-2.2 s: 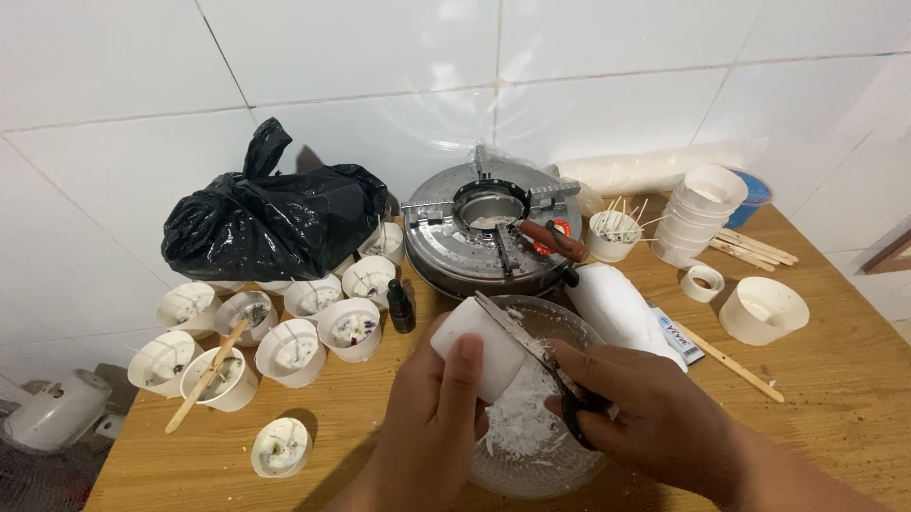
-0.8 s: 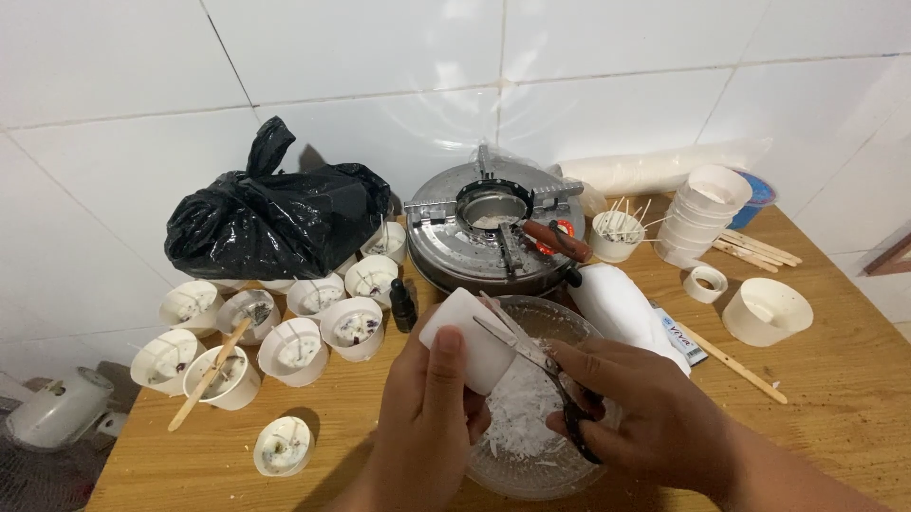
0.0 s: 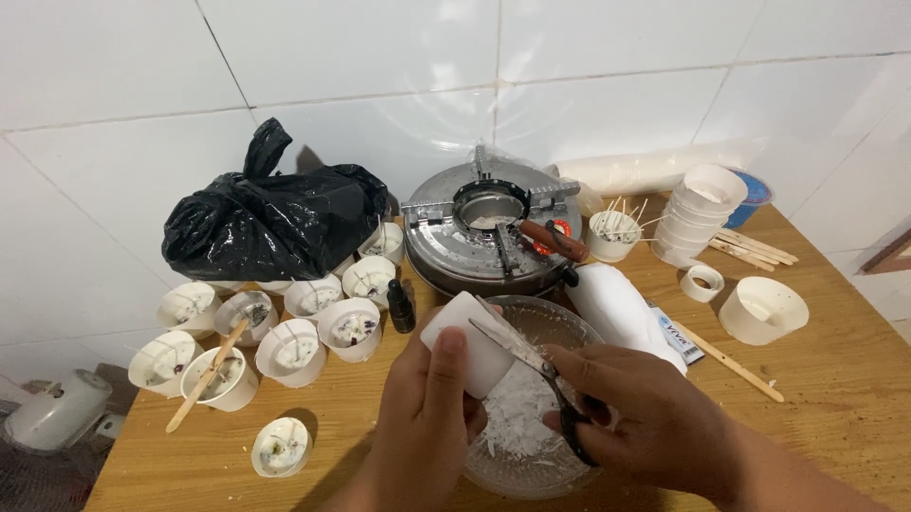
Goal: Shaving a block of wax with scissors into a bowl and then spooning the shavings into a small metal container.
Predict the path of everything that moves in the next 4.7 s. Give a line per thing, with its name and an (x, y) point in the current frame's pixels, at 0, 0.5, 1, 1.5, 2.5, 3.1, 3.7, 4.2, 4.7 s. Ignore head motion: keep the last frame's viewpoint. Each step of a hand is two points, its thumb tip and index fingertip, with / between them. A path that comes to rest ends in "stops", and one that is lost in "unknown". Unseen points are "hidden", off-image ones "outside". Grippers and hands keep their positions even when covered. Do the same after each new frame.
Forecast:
small white wax block: (470, 343) (475, 342) (476, 344) (482, 346) (422, 318) (423, 310) (445, 316) (470, 325) (472, 315)
black-handled scissors: (547, 370) (552, 365) (550, 366) (551, 364) (556, 344) (545, 355) (563, 339) (572, 321) (568, 341)
left hand: (447, 325)/(492, 319) (457, 331)/(485, 367) (463, 335)/(498, 334) (469, 342)/(502, 333) (364, 291)/(428, 275) (415, 299)/(443, 301) (417, 300)/(450, 292) (498, 336)/(486, 285) (465, 327)/(461, 270)
right hand: (548, 420)/(523, 351) (557, 405)/(535, 350) (556, 410)/(538, 347) (555, 406)/(530, 338) (577, 388)/(558, 333) (555, 399)/(551, 289) (566, 380)/(567, 336) (595, 386)/(581, 320) (591, 361)/(557, 315)

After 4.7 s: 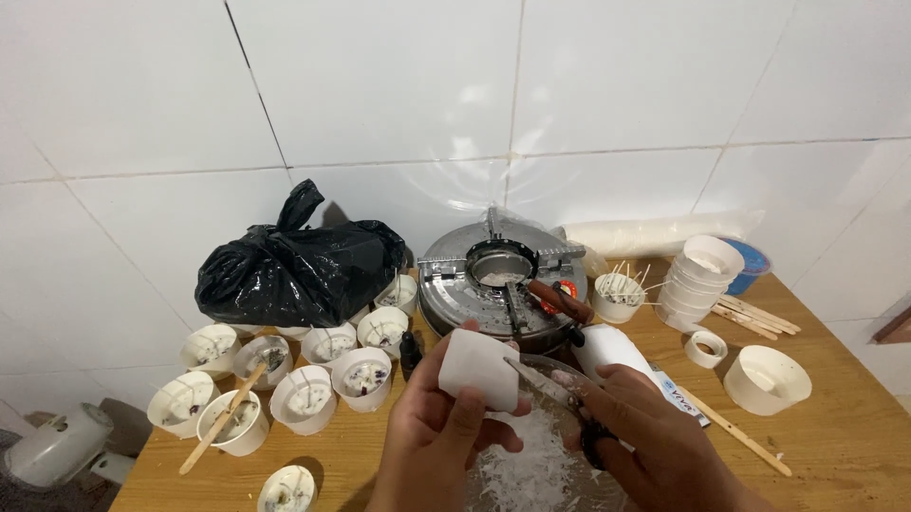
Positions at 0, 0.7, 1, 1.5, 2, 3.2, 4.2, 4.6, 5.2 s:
small white wax block: (480, 370) (491, 382) stops
black-handled scissors: (571, 400) (558, 419) (555, 421) (555, 426) (552, 431) (552, 428) (554, 423) (556, 416) (550, 431)
left hand: (473, 382)/(470, 326) (496, 397)/(483, 330) (490, 395)/(482, 326) (492, 400)/(478, 327) (505, 405)/(478, 325) stops
right hand: (593, 421)/(561, 374) (562, 472)/(551, 385) (554, 479)/(548, 400) (560, 485)/(544, 396) (554, 503)/(541, 410) (553, 488)/(543, 405) (551, 471)/(544, 398) (555, 454)/(540, 388) (551, 482)/(545, 401)

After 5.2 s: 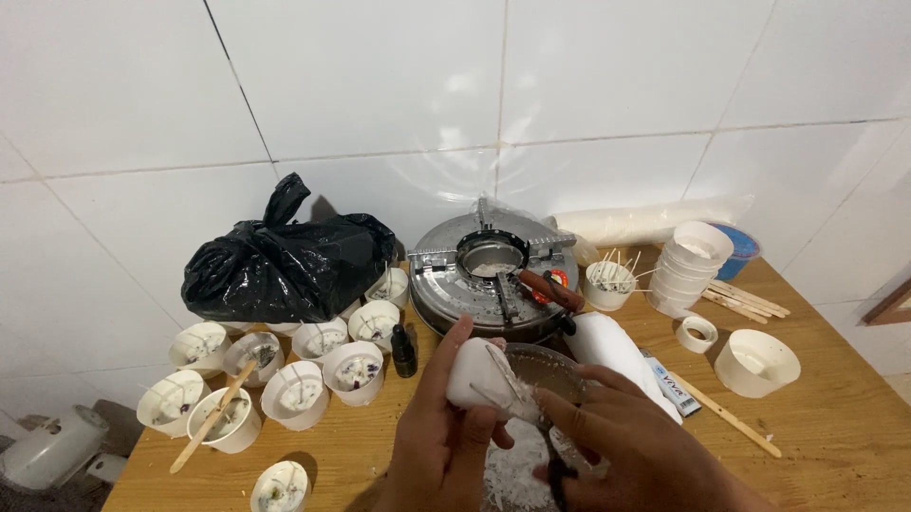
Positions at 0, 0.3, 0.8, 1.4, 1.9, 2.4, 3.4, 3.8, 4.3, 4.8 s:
right hand: (544, 471)/(537, 391) (542, 466)/(536, 383) (545, 471)/(531, 383) (555, 451)/(538, 385) (549, 489)/(539, 394) (550, 457)/(537, 391) (559, 447)/(537, 384) (547, 455)/(535, 390) (550, 475)/(536, 391) (538, 483)/(536, 399)

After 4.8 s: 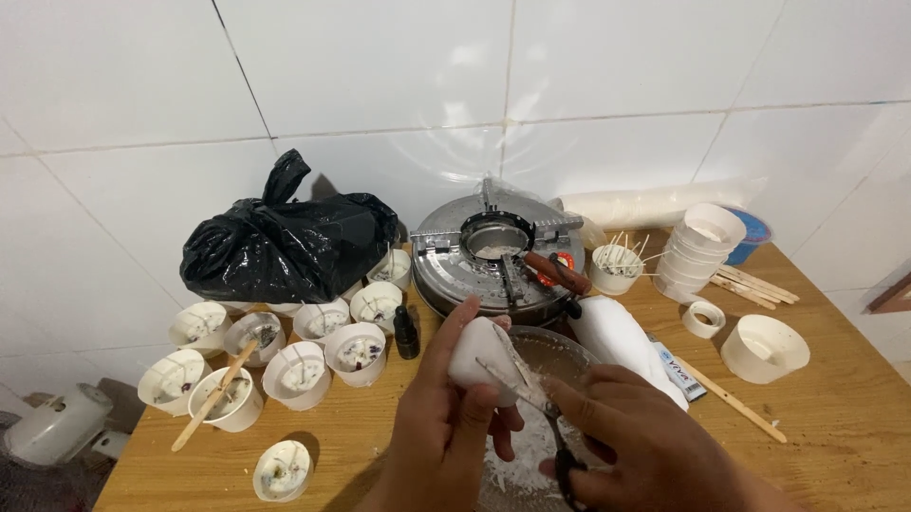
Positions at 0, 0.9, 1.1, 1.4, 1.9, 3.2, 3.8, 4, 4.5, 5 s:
black-handled scissors: (551, 411) (556, 394) (552, 403) (562, 391) (550, 402) (551, 398) (554, 389) (557, 391) (605, 377) (597, 376)
left hand: (491, 375)/(472, 299) (494, 377)/(478, 302) (490, 369)/(484, 303) (449, 350)/(470, 307) (461, 357)/(476, 310) (482, 373)/(485, 323) (488, 375)/(487, 324) (490, 377)/(491, 324) (448, 348)/(492, 318) (475, 362)/(491, 315)
right hand: (541, 466)/(541, 382) (556, 437)/(537, 375) (553, 453)/(539, 372) (560, 444)/(551, 368) (549, 455)/(539, 376) (558, 448)/(537, 368) (562, 433)/(547, 362) (559, 426)/(547, 361) (580, 421)/(586, 339) (567, 418)/(588, 388)

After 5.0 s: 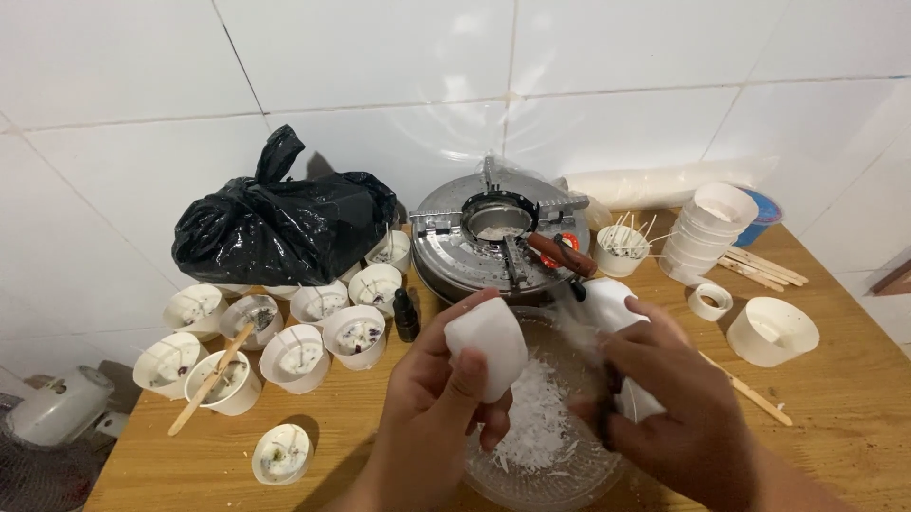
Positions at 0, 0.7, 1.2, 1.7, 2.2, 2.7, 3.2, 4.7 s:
small white wax block: (487, 347) (495, 348) (491, 335) (463, 320) (497, 334) (517, 346) (511, 344) (505, 339)
black-handled scissors: (602, 360) (567, 356) (659, 335) (598, 327) (575, 354) (567, 366) (570, 359) (561, 371)
left hand: (477, 346)/(493, 297) (480, 344)/(500, 308) (462, 336)/(484, 291) (417, 317)/(453, 289) (521, 376)/(469, 311) (536, 391)/(498, 305) (529, 383)/(492, 303) (523, 378)/(486, 298)
right hand: (571, 403)/(593, 372) (568, 391)/(569, 341) (610, 378)/(609, 327) (590, 369)/(599, 323) (572, 419)/(572, 348) (554, 418)/(563, 358) (555, 413)/(569, 345) (549, 427)/(555, 330)

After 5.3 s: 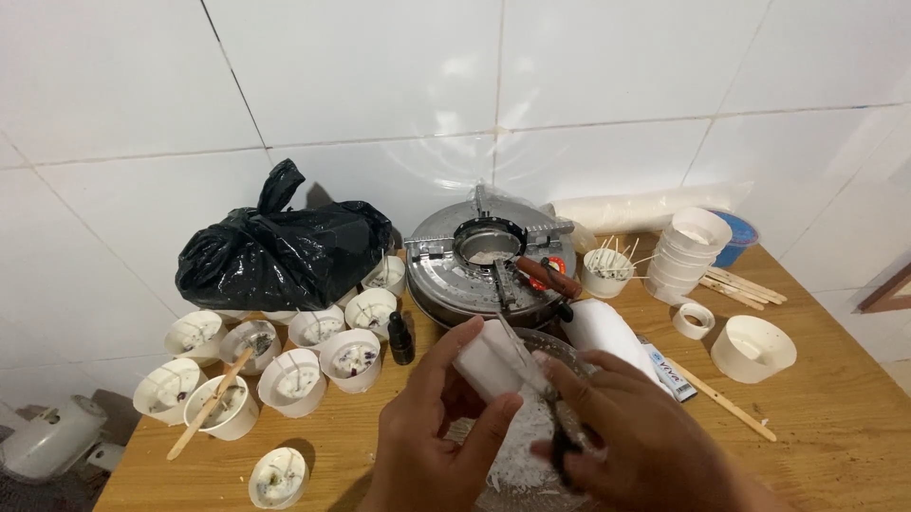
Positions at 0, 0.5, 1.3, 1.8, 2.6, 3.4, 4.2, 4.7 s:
small white wax block: (492, 361) (490, 361) (489, 362) (463, 355) (463, 339) (558, 411) (658, 317) (632, 315)
black-handled scissors: (549, 394) (552, 386) (553, 386) (560, 364) (566, 349) (638, 351) (684, 278) (650, 287)
left hand: (510, 397)/(476, 323) (512, 399)/(475, 324) (513, 401)/(474, 326) (452, 363)/(465, 325) (491, 372)/(458, 314) (558, 467)/(534, 375) (550, 443)/(538, 387) (550, 440)/(540, 393)
right hand: (539, 452)/(550, 364) (544, 430)/(549, 357) (555, 424)/(548, 357) (552, 424)/(555, 359) (587, 402)/(568, 333) (574, 444)/(598, 380) (661, 321)/(673, 292) (652, 329)/(657, 315)

